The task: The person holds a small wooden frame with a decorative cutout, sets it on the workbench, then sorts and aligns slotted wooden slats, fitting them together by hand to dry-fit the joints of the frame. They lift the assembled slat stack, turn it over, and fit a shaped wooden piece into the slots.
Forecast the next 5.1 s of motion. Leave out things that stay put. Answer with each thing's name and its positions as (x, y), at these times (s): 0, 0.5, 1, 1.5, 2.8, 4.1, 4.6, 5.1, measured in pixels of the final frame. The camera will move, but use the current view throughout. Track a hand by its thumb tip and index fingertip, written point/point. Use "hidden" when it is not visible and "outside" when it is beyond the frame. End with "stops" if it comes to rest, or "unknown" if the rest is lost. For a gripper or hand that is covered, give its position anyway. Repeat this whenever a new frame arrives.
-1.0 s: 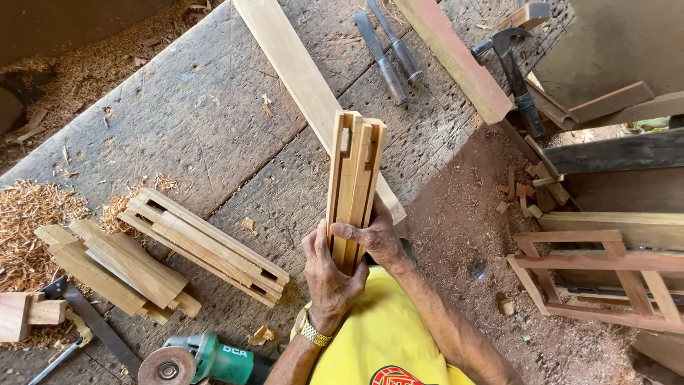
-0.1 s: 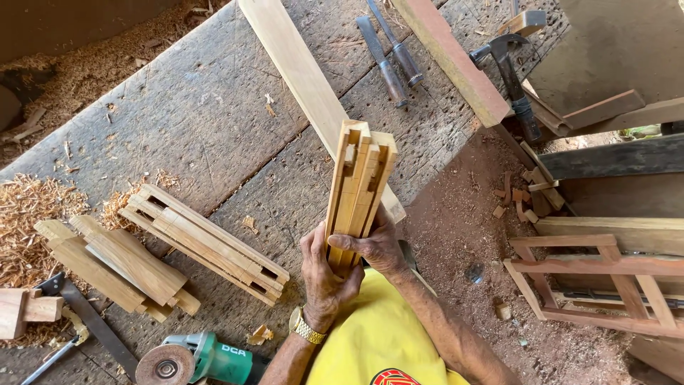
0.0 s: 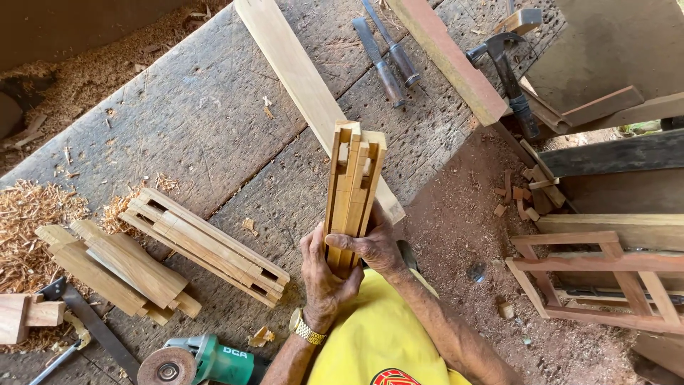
slotted wooden slat: (342, 195) (312, 194) (327, 190) (227, 142) (221, 159) stops
slotted wooden slat: (363, 200) (329, 191) (346, 193) (403, 159) (416, 115) (436, 117) stops
pair of curved wooden pieces with tenons: (134, 267) (134, 267) (134, 267) (134, 267) (134, 267) (98, 291) (98, 307) (354, 279)
left hand: (357, 265)/(322, 223) (354, 252)/(307, 218) (354, 236)/(312, 197) (243, 183)/(226, 178) (409, 195)/(351, 164) (143, 293)/(129, 310) (129, 309)/(121, 333) (383, 294)/(366, 265)
right hand: (334, 244)/(346, 201) (304, 220)/(330, 199) (332, 206)/(342, 190) (402, 150)/(408, 156) (412, 101)/(417, 108) (422, 155)/(428, 164) (427, 166)/(418, 170) (425, 185)/(422, 183)

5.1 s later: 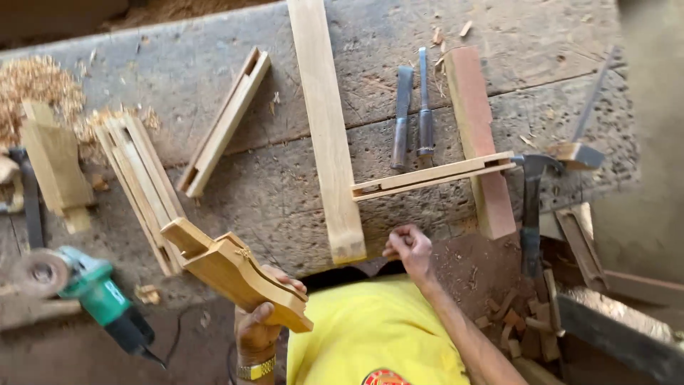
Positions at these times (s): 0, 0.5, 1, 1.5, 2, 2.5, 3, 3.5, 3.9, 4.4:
slotted wooden slat: (433, 176) (433, 176) (433, 176) (433, 176) (433, 176) (393, 175) (394, 179) (398, 179) (402, 176) (400, 169)
pair of curved wooden pieces with tenons: (239, 275) (348, 291) (333, 273) (366, 190) (446, 169) (634, 198) (572, 179) (586, 162) (647, 203) (605, 183)
left hand: (270, 305)/(276, 273) (363, 310)/(352, 304) (336, 291)/(323, 282) (381, 204)/(356, 186) (459, 171)/(437, 157) (376, 182)/(378, 166) (376, 187)/(382, 174) (374, 189)/(386, 176) (375, 183)/(389, 170) (376, 177)/(389, 163)
right hand: (391, 238)/(391, 235) (434, 268)/(434, 259) (417, 245)/(418, 241) (478, 190)/(499, 174) (478, 211)/(475, 186) outside/(683, 188) (653, 197)/(607, 170) (672, 178)/(612, 145) outside/(676, 178) (677, 193)/(621, 162)

